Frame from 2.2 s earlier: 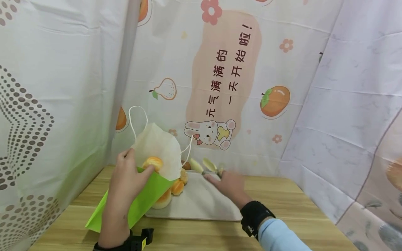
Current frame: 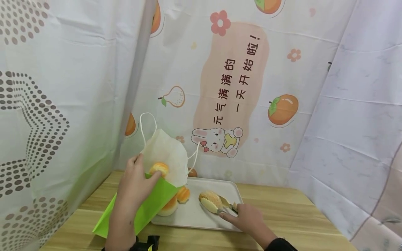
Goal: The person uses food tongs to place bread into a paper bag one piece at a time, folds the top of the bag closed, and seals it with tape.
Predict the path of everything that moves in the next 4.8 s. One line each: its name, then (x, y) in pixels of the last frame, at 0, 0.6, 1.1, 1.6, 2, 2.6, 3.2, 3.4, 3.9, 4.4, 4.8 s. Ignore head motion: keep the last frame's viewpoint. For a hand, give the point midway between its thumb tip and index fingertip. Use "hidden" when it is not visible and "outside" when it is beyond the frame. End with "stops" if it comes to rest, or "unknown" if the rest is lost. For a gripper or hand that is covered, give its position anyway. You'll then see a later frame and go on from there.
cream-tipped food tongs: (224, 208) (227, 196) (230, 196) (232, 189) (239, 188) stops
oblong sesame bread: (211, 199) (217, 185) (224, 185) (229, 176) (239, 175) stops
left hand: (152, 163) (153, 164) (153, 164) (150, 163) (154, 164) (148, 163) (146, 162) (140, 164) (140, 165) (140, 166) (143, 167)
right hand: (234, 220) (236, 209) (238, 207) (241, 203) (246, 201) stops

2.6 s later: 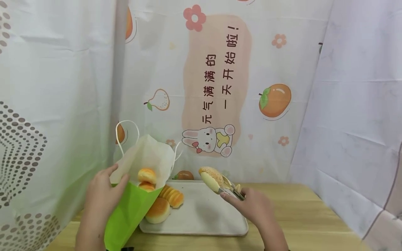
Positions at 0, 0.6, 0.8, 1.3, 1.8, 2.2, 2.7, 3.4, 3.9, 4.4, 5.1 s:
green paper bag: (134, 195) (133, 195) (129, 194) (129, 194) (128, 194) (128, 193) (129, 192) (129, 191) (128, 191) (126, 191) (129, 192)
left hand: (123, 170) (120, 170) (114, 172) (112, 173) (111, 174) (117, 175) (106, 181) (103, 182) (104, 176) (101, 174) (107, 173)

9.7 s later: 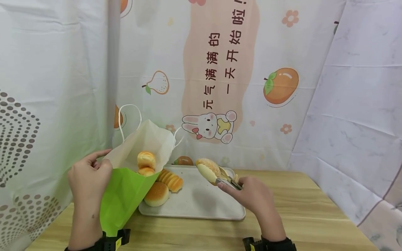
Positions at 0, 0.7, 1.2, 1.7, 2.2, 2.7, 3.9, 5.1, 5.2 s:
cream-tipped food tongs: (224, 178) (224, 179) (224, 179) (226, 178) (226, 177) (227, 170) (151, 167) (213, 170) (207, 186)
oblong sesame bread: (210, 167) (211, 167) (211, 167) (212, 167) (212, 166) (212, 155) (137, 161) hidden hidden
left hand: (106, 159) (109, 159) (107, 159) (106, 159) (106, 158) (110, 157) (116, 161) (98, 163) (97, 164)
right hand: (234, 193) (235, 193) (235, 193) (237, 192) (236, 191) (235, 184) (163, 177) (220, 186) (216, 196)

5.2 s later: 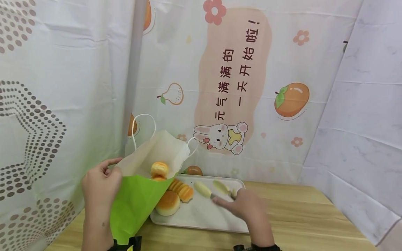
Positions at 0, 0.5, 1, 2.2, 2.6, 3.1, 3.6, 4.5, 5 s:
cream-tipped food tongs: (219, 194) (184, 211) (195, 203) (231, 197) (234, 194) (234, 201) (236, 196) (242, 176) (240, 171)
round golden bun: (168, 204) (168, 204) (179, 193) (217, 187) (219, 183) (214, 188) (217, 182) (230, 157) (228, 150)
right hand: (228, 204) (196, 222) (209, 214) (239, 211) (246, 209) (250, 213) (253, 209) (254, 193) (250, 188)

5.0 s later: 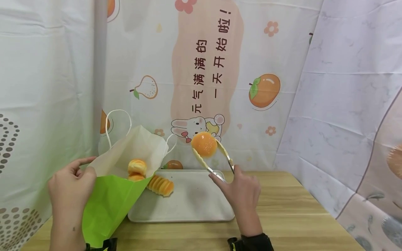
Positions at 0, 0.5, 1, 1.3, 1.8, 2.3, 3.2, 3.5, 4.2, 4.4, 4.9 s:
cream-tipped food tongs: (216, 164) (216, 158) (216, 172) (213, 174) (210, 180) (204, 189) (198, 187) stops
round golden bun: (204, 144) (201, 137) (202, 154) (198, 158) (193, 167) (183, 177) (174, 173) stops
right hand: (226, 179) (225, 170) (228, 186) (225, 188) (224, 192) (221, 199) (216, 197) stops

